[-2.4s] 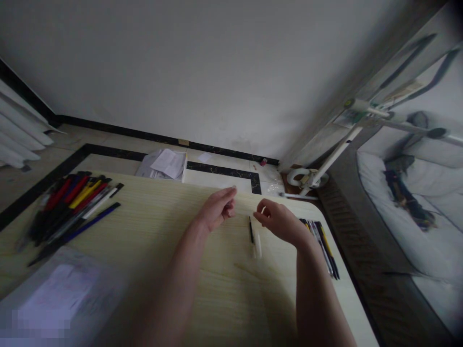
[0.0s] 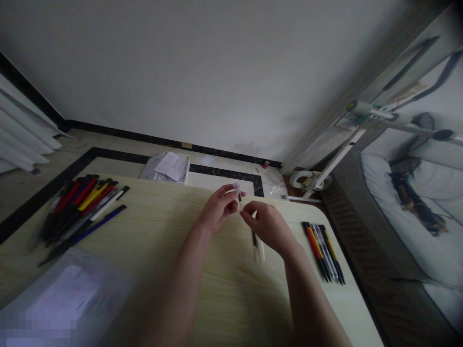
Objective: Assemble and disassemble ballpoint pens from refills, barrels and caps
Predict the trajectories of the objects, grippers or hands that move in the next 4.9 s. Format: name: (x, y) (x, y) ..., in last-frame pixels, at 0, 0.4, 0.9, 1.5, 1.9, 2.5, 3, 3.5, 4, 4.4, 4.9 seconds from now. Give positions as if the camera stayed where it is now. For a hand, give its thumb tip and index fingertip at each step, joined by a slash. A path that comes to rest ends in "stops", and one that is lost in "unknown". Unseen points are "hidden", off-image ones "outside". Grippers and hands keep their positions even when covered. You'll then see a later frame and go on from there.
small black pen plunger: (239, 199) (241, 205) (241, 206) (242, 218) (253, 337) stops
right hand: (245, 213)/(245, 218) (245, 214)/(244, 218) (244, 215)/(244, 217) (243, 214)/(243, 217) (243, 214)/(242, 220) (242, 213)/(242, 219) (244, 218)/(245, 223) (245, 231)/(250, 234) (246, 236)/(250, 236) (243, 236)/(249, 236) (249, 227)/(258, 231)

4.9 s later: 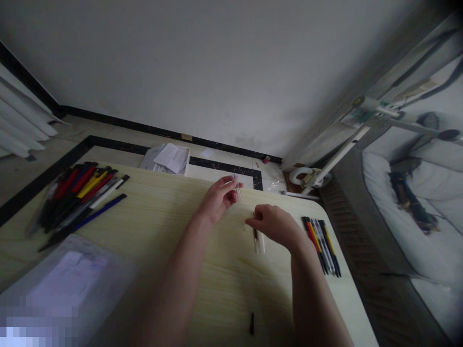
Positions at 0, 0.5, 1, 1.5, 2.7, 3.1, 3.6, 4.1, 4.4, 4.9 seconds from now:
small black pen plunger: (252, 323) (252, 323) (252, 323) (252, 323) (252, 323) (252, 323) (253, 311) (247, 275) (247, 258) (247, 255)
right hand: (250, 220)/(259, 223) (251, 223)/(259, 224) (251, 224)/(259, 224) (252, 223)/(260, 224) (257, 217)/(268, 225) (268, 311)/(275, 318) (260, 325)/(259, 329) (250, 285)/(251, 287) (249, 264)/(252, 268) (255, 263)/(259, 263)

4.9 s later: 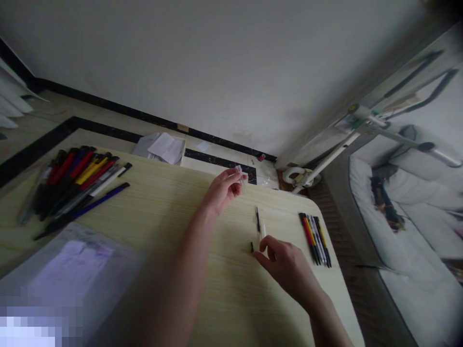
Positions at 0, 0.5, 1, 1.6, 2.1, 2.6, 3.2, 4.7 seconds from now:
clear pen barrel: (240, 174) (240, 175) (240, 175) (239, 175) (240, 175) (240, 175) (239, 175) (256, 186)
small black pen plunger: (252, 247) (250, 239) (251, 235) (253, 230) (256, 228) stops
left hand: (241, 175)/(241, 173) (241, 175)/(241, 173) (241, 175)/(241, 173) (241, 174)/(241, 173) (241, 174)/(242, 172) (240, 174)/(241, 173) (240, 174)/(240, 170) (255, 188)/(253, 187)
right hand: (259, 253)/(263, 254) (256, 242)/(262, 245) (258, 237)/(267, 244) (258, 230)/(268, 236) (261, 229)/(269, 235) (258, 219)/(265, 226) (265, 216)/(274, 225) (255, 197)/(259, 195)

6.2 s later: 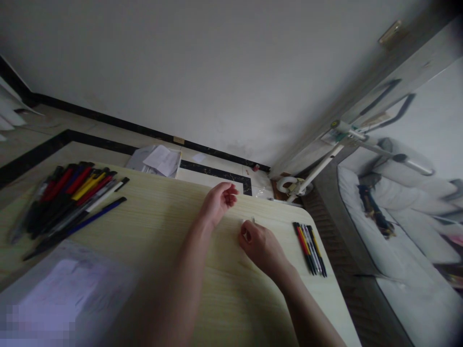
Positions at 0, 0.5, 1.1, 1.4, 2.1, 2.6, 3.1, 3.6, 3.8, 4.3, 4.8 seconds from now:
clear pen barrel: (242, 227) (244, 227) (244, 227) (244, 227) (248, 225) (252, 227) (252, 227) (252, 231) stops
right hand: (246, 236)/(244, 237) (261, 228)/(258, 230) (248, 231)/(252, 236) (250, 230)/(254, 225) (252, 230)/(256, 218) (254, 231)/(257, 217) (256, 231)/(257, 218) (272, 234)/(273, 223) (276, 242)/(274, 235) (269, 242)/(269, 242) (267, 242)/(267, 242)

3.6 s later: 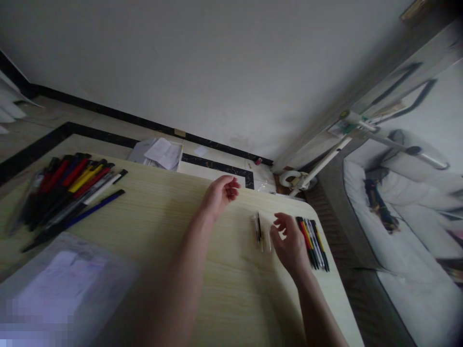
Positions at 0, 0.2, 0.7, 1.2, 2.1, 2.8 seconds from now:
left hand: (233, 178)/(235, 181) (233, 178)/(236, 181) (232, 179)/(235, 181) (233, 179)/(235, 182) (234, 183)/(236, 185) outside
right hand: (275, 228)/(276, 218) (279, 236)/(277, 229) (272, 236)/(272, 236) (269, 236)/(269, 236) (276, 235)/(276, 232) (282, 241)/(281, 236)

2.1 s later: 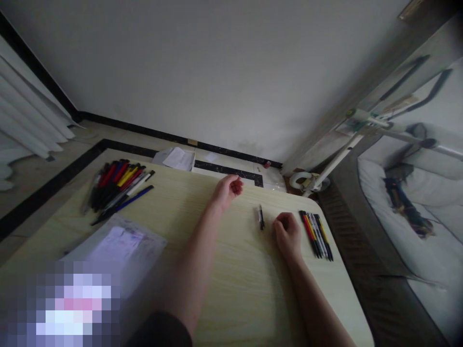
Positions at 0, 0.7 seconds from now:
left hand: (237, 177)/(239, 179) (271, 298)/(267, 300)

